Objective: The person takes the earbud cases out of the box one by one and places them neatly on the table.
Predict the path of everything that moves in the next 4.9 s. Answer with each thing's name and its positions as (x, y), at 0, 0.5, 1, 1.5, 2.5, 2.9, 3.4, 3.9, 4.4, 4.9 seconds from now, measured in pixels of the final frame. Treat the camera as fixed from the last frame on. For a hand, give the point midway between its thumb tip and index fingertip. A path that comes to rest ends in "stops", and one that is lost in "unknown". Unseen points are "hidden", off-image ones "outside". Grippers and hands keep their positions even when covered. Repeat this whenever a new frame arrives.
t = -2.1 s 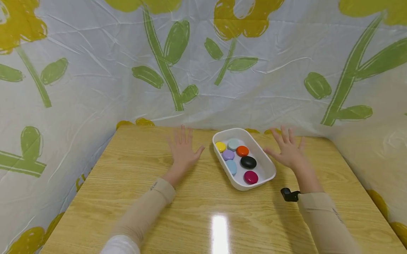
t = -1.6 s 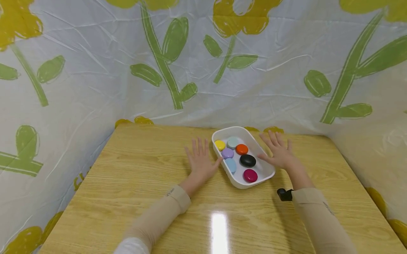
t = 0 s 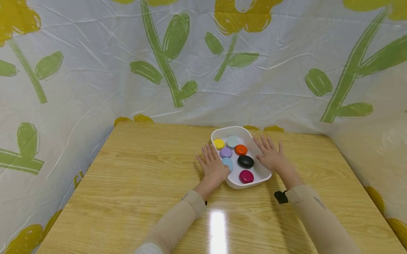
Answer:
white plastic box: (241, 157) (233, 163) (226, 171) (221, 178) (214, 189) stops
black earbud case: (245, 162) (245, 162) (245, 162) (245, 162) (245, 162) (245, 162) (245, 162) (245, 162) (215, 196) (214, 195)
left hand: (225, 155) (216, 158) (210, 163) (205, 168) (198, 179) stops
right hand: (262, 146) (256, 154) (253, 163) (250, 172) (244, 183) (243, 185) (241, 183) (229, 191) (222, 198) (221, 198)

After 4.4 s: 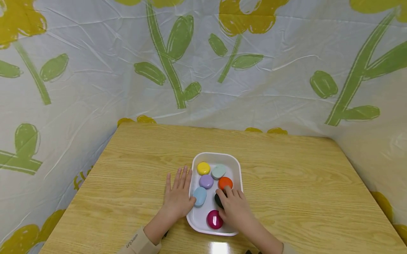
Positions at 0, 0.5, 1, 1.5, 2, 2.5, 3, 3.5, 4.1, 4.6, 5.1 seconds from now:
black earbud case: (219, 200) (219, 199) (218, 199) (224, 183) (249, 167) (251, 170) (249, 172) (249, 172) (251, 174) stops
right hand: (225, 201) (224, 200) (222, 200) (227, 184) (252, 166) (255, 168) (254, 171) (254, 169) (239, 170) (223, 202) (220, 225)

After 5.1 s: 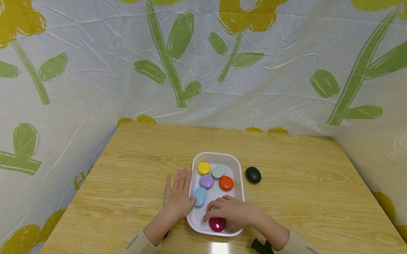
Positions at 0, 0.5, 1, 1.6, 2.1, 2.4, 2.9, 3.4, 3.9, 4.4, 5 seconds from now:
magenta earbud case: (218, 224) (217, 224) (217, 224) (234, 175) (262, 169) (269, 173) stops
right hand: (221, 225) (219, 230) (220, 228) (236, 180) (264, 169) (271, 172) (271, 176) (270, 176) (261, 165) (232, 176) (225, 185)

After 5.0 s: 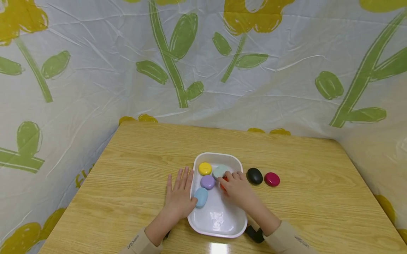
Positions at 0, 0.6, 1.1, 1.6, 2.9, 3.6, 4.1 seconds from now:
orange earbud case: (224, 184) (224, 182) (223, 182) (238, 169) (287, 178) (288, 180) hidden
right hand: (227, 187) (227, 186) (226, 185) (240, 172) (289, 178) (290, 181) (284, 165)

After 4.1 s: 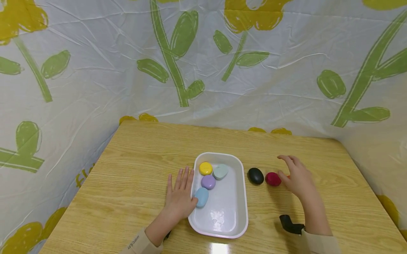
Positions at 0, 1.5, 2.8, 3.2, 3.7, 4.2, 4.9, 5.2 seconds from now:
pale mint earbud case: (220, 171) (217, 172) (222, 172) (244, 170) (257, 183) (254, 193) (253, 194) (257, 193)
right hand: (285, 165) (222, 175) (226, 173) (246, 170) (260, 183) (259, 193) (257, 192) (254, 182)

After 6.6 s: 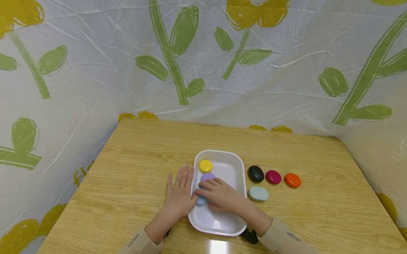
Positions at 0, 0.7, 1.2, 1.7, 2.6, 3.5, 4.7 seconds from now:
light blue earbud case: (202, 198) (206, 200) (229, 183) (270, 176) (280, 197) stops
right hand: (208, 199) (212, 201) (233, 184) (272, 178) (283, 197) (275, 181) (217, 182)

